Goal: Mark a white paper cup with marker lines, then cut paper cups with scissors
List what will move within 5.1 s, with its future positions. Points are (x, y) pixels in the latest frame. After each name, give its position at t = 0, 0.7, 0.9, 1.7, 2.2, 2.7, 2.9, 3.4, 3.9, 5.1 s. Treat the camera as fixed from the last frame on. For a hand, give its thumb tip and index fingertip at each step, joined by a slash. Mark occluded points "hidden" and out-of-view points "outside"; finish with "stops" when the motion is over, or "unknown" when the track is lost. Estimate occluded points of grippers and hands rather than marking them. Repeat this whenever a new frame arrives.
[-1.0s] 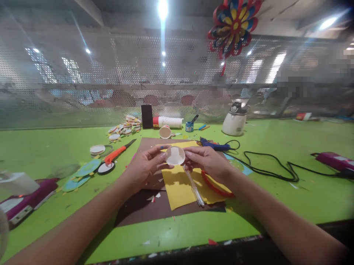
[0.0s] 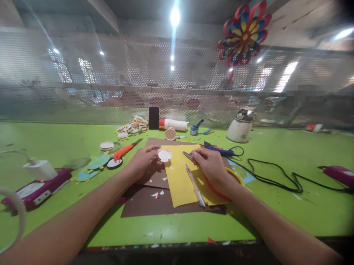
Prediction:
round white paper cup base: (164, 155) (169, 163) (169, 162) (165, 155) (151, 146) (154, 142) (152, 143) (145, 159) (144, 163) (144, 163)
left hand: (164, 153)/(164, 149) (167, 158)/(167, 157) (165, 158)/(166, 155) (167, 161)/(165, 143) (158, 146)/(156, 143) (150, 136)/(155, 140) (150, 140)/(156, 139) (144, 165)/(152, 149) (144, 148)/(144, 145) (144, 145)/(144, 148)
right hand: (192, 153)/(190, 158) (190, 156)/(189, 164) (189, 156)/(189, 164) (188, 158)/(187, 163) (187, 160)/(186, 167) (187, 161)/(185, 168) (186, 162)/(185, 169) (187, 163)/(187, 170) (187, 161)/(188, 168) (203, 133)/(203, 130)

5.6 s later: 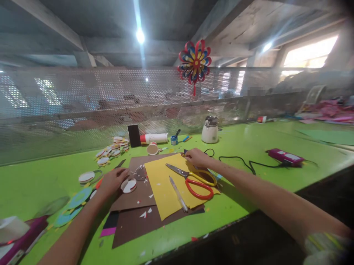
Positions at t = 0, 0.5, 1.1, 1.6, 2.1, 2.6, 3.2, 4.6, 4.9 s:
red and white paper cup: (153, 149) (153, 149) (152, 149) (153, 147) (159, 168) (142, 155) (137, 154) (135, 158) (138, 160)
large scissors with red and yellow handles: (190, 177) (190, 177) (190, 177) (190, 177) (190, 177) (191, 177) (192, 175) (179, 168) (179, 166)
left hand: (129, 171)/(130, 173) (127, 167)/(128, 173) (123, 161)/(125, 164) (128, 161)/(129, 158) (153, 171)/(156, 154) (141, 165)/(136, 150) (136, 166)/(129, 152) (131, 161)/(130, 151) (137, 165)/(129, 149)
right hand: (182, 158)/(182, 154) (183, 159)/(184, 156) (155, 148)/(157, 145) (157, 149)/(159, 146) (163, 161)/(166, 167) (191, 180)/(188, 177) (194, 181)/(189, 174) (175, 180)/(169, 174) (178, 175)/(181, 179)

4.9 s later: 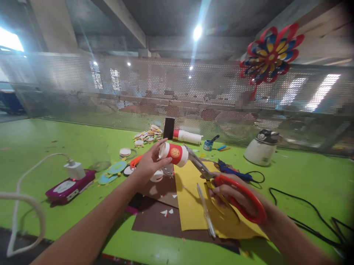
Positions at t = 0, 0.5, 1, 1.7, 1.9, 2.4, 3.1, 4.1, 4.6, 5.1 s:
large scissors with red and yellow handles: (215, 178) (211, 191) (210, 190) (211, 187) (210, 186) (202, 191) (206, 193) stops
left hand: (172, 159)/(168, 139) (165, 146)/(166, 144) (169, 157)/(164, 136) (166, 158)/(163, 136) (167, 156)/(163, 137) (167, 156)/(168, 140) (165, 155)/(170, 148) (170, 158)/(175, 153) stops
right hand: (215, 189)/(218, 196) (212, 205)/(199, 189) (210, 203)/(197, 190) (207, 201)/(198, 189) (207, 198)/(198, 187) (207, 205)/(192, 187) (200, 200)/(197, 200) (200, 199)/(196, 200) (198, 199)/(202, 208) (199, 199)/(203, 208)

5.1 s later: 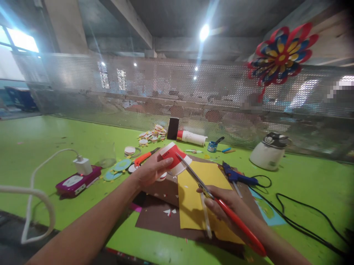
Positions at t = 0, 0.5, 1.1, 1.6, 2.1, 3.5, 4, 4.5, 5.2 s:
red and white paper cup: (175, 158) (176, 159) (178, 161) (178, 161) (179, 163) (178, 153) (176, 155) (180, 158) (185, 159)
large scissors with red and yellow handles: (210, 194) (212, 195) (213, 195) (211, 197) (212, 197) (219, 185) (218, 184) (210, 184) (214, 190)
left hand: (174, 159)/(180, 153) (174, 160)/(181, 156) (177, 163)/(182, 155) (177, 164)/(182, 156) (178, 166)/(183, 158) (175, 162)/(173, 146) (177, 164)/(171, 150) (178, 167)/(175, 153) (181, 164)/(179, 152)
right hand: (202, 199)/(206, 209) (203, 200)/(211, 213) (205, 199)/(210, 214) (202, 202)/(206, 214) (203, 203)/(207, 214) (222, 190)/(209, 178) (224, 191)/(211, 177) (221, 196)/(208, 180) (219, 195)/(207, 183)

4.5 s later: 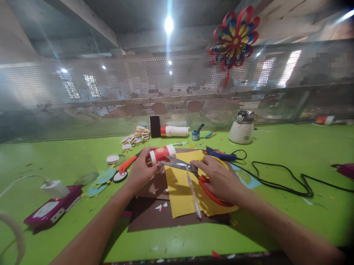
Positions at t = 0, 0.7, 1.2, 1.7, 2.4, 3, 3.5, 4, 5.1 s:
red and white paper cup: (163, 154) (167, 153) (170, 153) stops
large scissors with red and yellow handles: (195, 170) (199, 175) (197, 175) (195, 175) (195, 177) (198, 177) (199, 177) (197, 177) (198, 180)
right hand: (206, 178)/(193, 167) (203, 178)/(192, 170) (203, 177)/(190, 170) (203, 179)/(190, 169) (198, 182)/(185, 174) (201, 181)/(187, 178) (201, 185)/(194, 187) (199, 185)/(190, 185) (197, 186)/(192, 192)

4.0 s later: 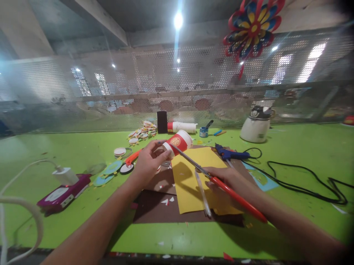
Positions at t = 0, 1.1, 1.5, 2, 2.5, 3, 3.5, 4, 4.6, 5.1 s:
right hand: (209, 181)/(198, 181) (206, 182)/(201, 188) (205, 181)/(199, 185) (204, 182)/(201, 189) (203, 181)/(200, 187) (208, 182)/(200, 187) (208, 182)/(200, 187) (208, 181)/(197, 185) stops

